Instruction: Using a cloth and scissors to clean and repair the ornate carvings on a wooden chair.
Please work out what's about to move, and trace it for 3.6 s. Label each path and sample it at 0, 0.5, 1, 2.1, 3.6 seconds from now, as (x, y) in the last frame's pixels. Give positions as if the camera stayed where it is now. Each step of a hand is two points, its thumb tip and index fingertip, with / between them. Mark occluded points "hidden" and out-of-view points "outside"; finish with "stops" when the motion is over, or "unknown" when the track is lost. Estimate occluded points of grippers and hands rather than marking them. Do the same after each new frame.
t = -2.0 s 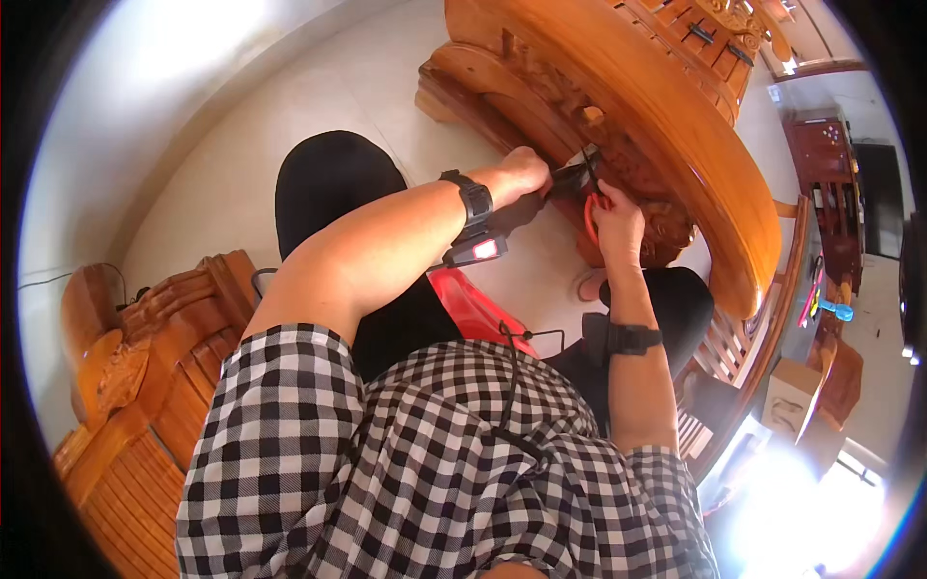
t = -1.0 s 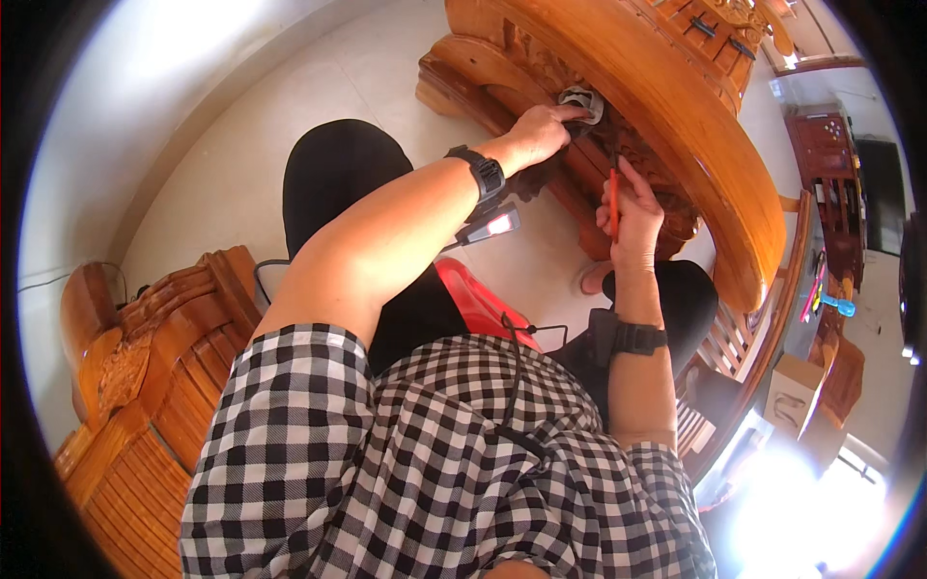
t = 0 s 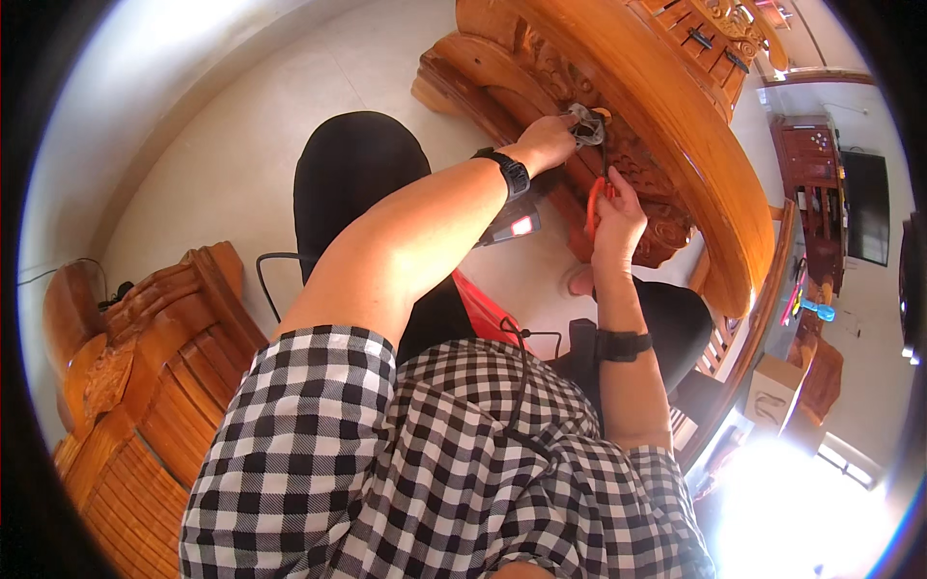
grey striped cloth: (582, 127) (581, 178) (562, 153) (551, 171) (575, 159)
red-handled scissors: (600, 188) (617, 154) (593, 142) (590, 161) (612, 267)
left hand: (571, 140)/(584, 126) (603, 162)/(591, 164) (558, 175)/(560, 167) (561, 181)/(552, 173) (590, 134)/(599, 125)
right hand: (601, 197)/(612, 174) (621, 146)/(619, 140) (605, 134)/(600, 130) (596, 156)/(598, 159) (622, 273)/(620, 261)

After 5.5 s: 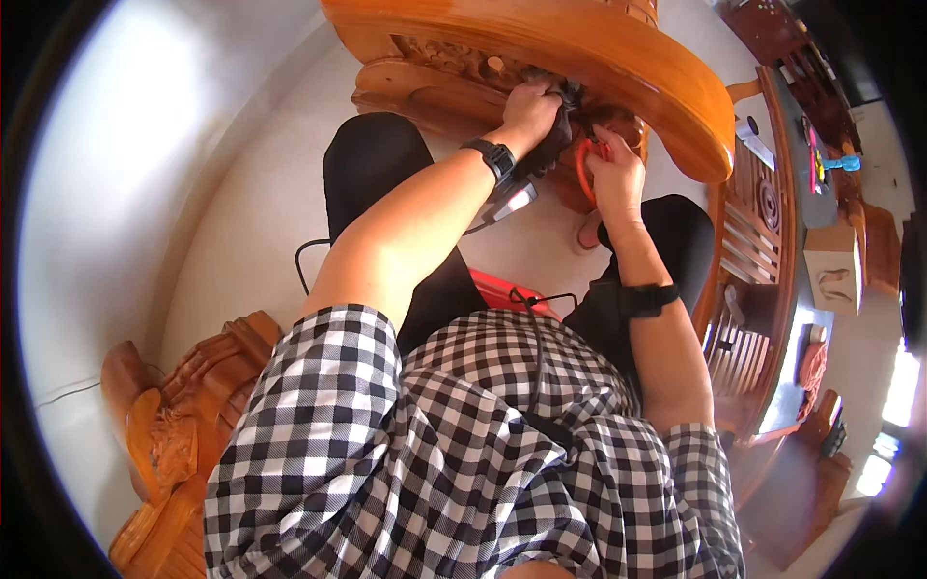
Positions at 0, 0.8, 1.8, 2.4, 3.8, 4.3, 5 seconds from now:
grey striped cloth: (556, 123) (559, 127) (563, 131) (554, 130) (543, 156) (541, 141) (556, 126)
red-handled scissors: (587, 156) (585, 144) (585, 128) (587, 139) (579, 123) (582, 111) (588, 139)
left hand: (557, 97)/(555, 89) (562, 93)/(570, 79) (568, 113)/(562, 104) (560, 113)/(558, 106) (568, 109)/(570, 120) (548, 122)/(545, 120) (554, 122)/(548, 114)
right hand: (590, 154)/(598, 129) (595, 143)/(600, 120) (601, 126)/(604, 105) (584, 125)/(581, 137) (585, 93)/(572, 109) (573, 88)/(561, 104) (597, 106)/(570, 128)

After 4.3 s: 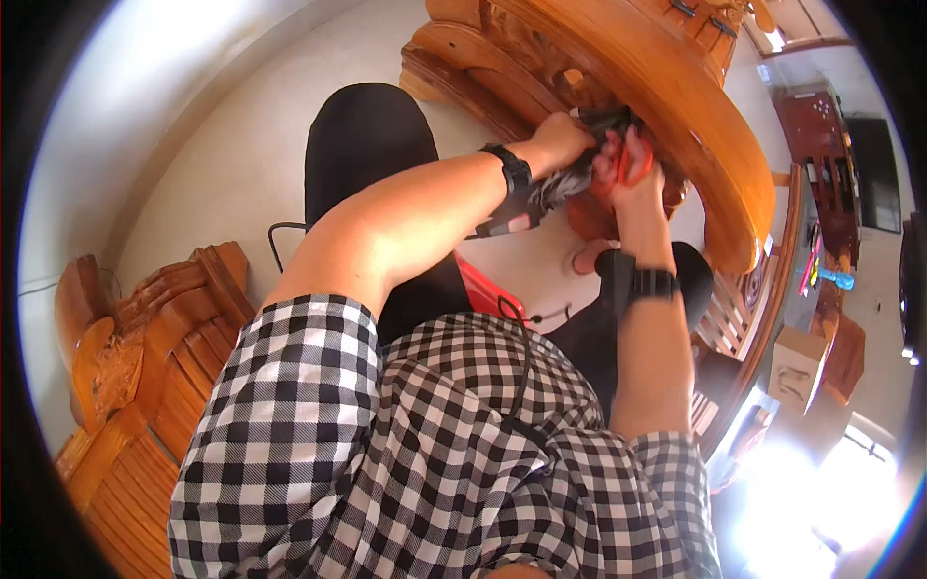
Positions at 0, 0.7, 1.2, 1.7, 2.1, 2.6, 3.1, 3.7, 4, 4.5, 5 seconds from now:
grey striped cloth: (577, 162) (597, 153) (592, 152) (582, 171) (568, 165) (584, 167) (592, 180) (598, 158) (602, 174) (554, 187) (560, 179)
red-handled scissors: (629, 151) (629, 181) (625, 170) (624, 165) (616, 145) (615, 184) (612, 223) (633, 200) (639, 228) (608, 249) (613, 221)
left hand: (591, 147)/(586, 143) (597, 150)/(592, 139) (600, 154)/(596, 143) (600, 147)/(595, 145) (586, 140)/(590, 138) (592, 170)/(586, 172) (593, 201)/(587, 196) (603, 144)/(605, 135) (610, 156)/(607, 156) (569, 170)/(581, 166) (589, 167)/(583, 180)
right hand: (629, 126)/(611, 136) (650, 154)/(616, 164) (651, 148)/(611, 155) (638, 134)/(612, 148) (628, 109)/(610, 124) (616, 158)/(604, 173) (605, 204)/(603, 217) (626, 178)/(626, 185) (629, 217)/(637, 214) (600, 240)/(613, 222) (602, 210)/(601, 217)

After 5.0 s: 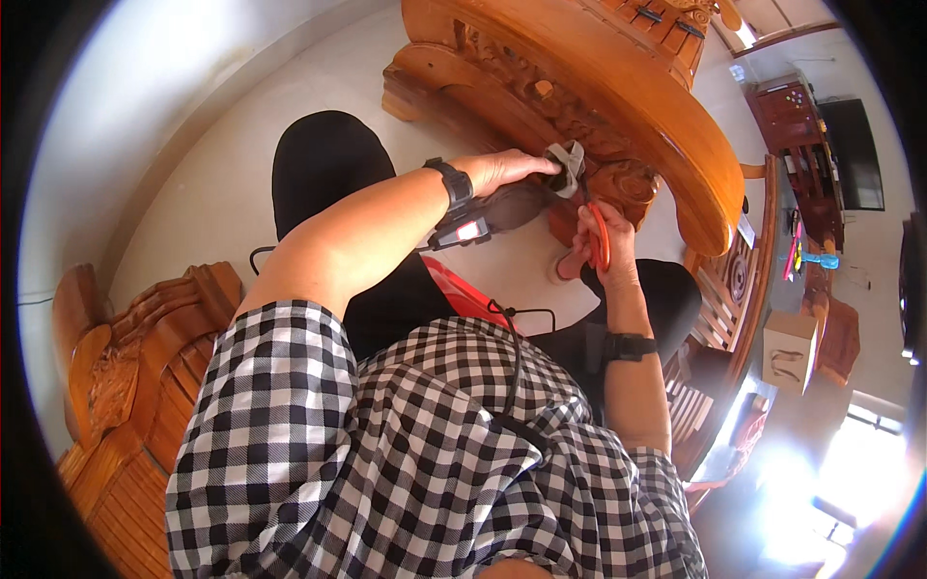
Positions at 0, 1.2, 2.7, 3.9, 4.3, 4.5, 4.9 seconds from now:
grey striped cloth: (539, 185) (540, 162) (566, 149) (563, 141) (561, 150) (560, 153) (586, 147)
red-handled scissors: (594, 223) (586, 232) (578, 184) (576, 178) (571, 173) (576, 163) (585, 187)
left hand: (566, 172)/(562, 185) (535, 161)/(546, 159) (575, 154)/(573, 151) (582, 130)/(581, 132) (582, 131)/(580, 127) (588, 118)/(587, 102) (603, 146)/(601, 144)
right hand: (582, 213)/(582, 220) (570, 223)/(576, 214) (580, 186)/(589, 175) (568, 167)/(573, 162) (569, 165)/(578, 153) (573, 161)/(584, 143) (584, 184)/(599, 166)

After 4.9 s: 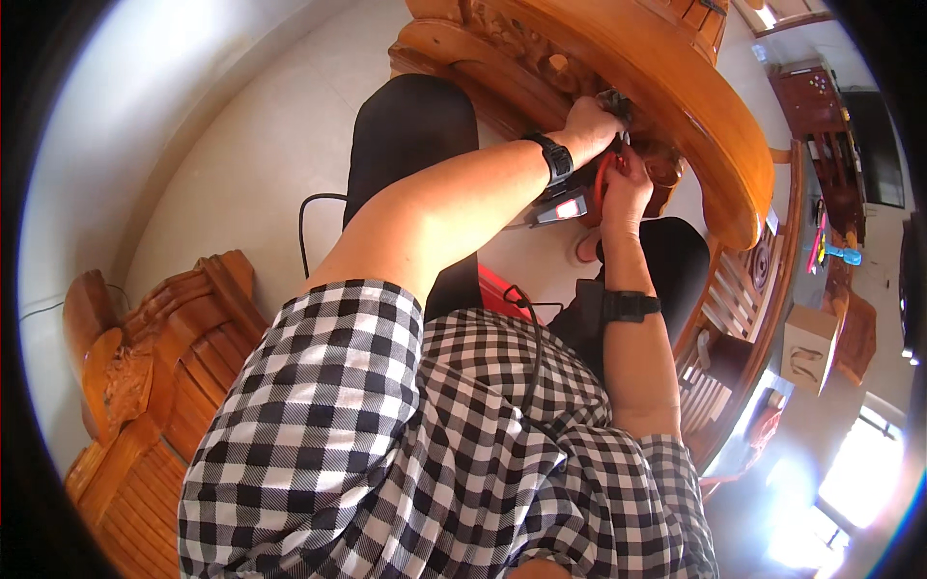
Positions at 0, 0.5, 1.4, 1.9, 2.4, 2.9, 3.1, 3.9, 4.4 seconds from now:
grey striped cloth: (608, 123) (589, 129) (603, 131) (609, 115) (617, 133) (598, 141) (592, 140) (613, 141) (571, 135)
red-handled scissors: (608, 165) (623, 138) (619, 159) (631, 161) (647, 177) (649, 218) (649, 221) (648, 217) (631, 215)
left hand: (626, 123)/(624, 120) (619, 106)/(615, 105) (618, 117)/(614, 122) (611, 123)/(612, 111) (626, 110)/(628, 101) (606, 93)/(610, 83) (610, 99)/(610, 86) (623, 115)/(632, 117) (573, 113)/(570, 111)
right hand: (607, 162)/(622, 143) (622, 119)/(619, 125) (616, 145)/(619, 145) (630, 153)/(644, 151) (642, 168)/(642, 168) (647, 210)/(647, 204) (649, 214)/(646, 210) (649, 210)/(648, 205) (630, 205)/(626, 202)

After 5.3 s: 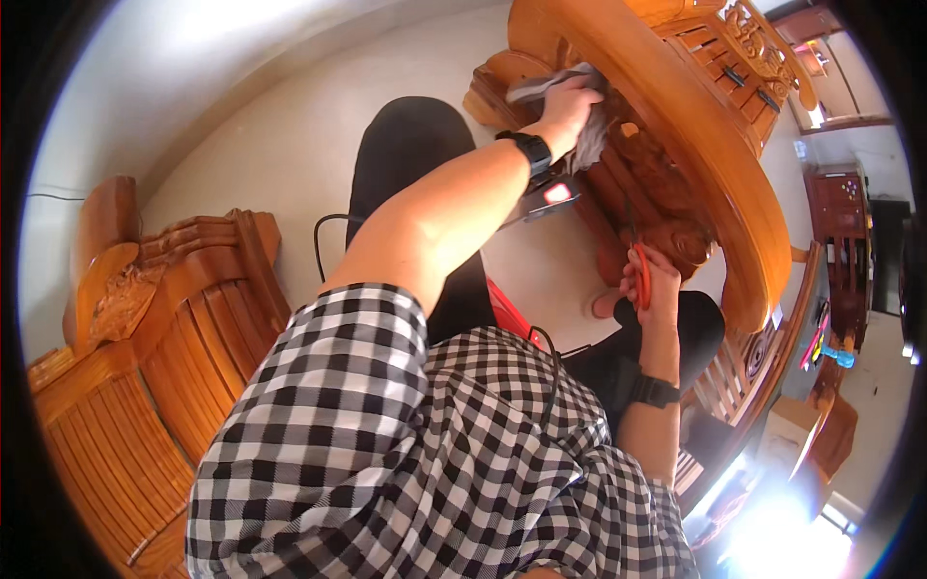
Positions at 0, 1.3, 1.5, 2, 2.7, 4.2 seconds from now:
grey striped cloth: (579, 116) (616, 131) (623, 122) (624, 116) (599, 114) (620, 102)
red-handled scissors: (640, 261) (652, 175) (626, 212) (644, 172) (613, 129) (614, 144)
left hand: (608, 101)/(604, 86) (618, 117)/(626, 110) (617, 112)/(626, 97) (617, 118)/(633, 99) (604, 118)/(603, 98) (632, 128)/(631, 137)
right hand: (637, 253)/(636, 250) (650, 165)/(654, 157) (625, 209)/(638, 188) (635, 157)/(643, 153) (624, 112)/(629, 110) (617, 131)/(637, 119)

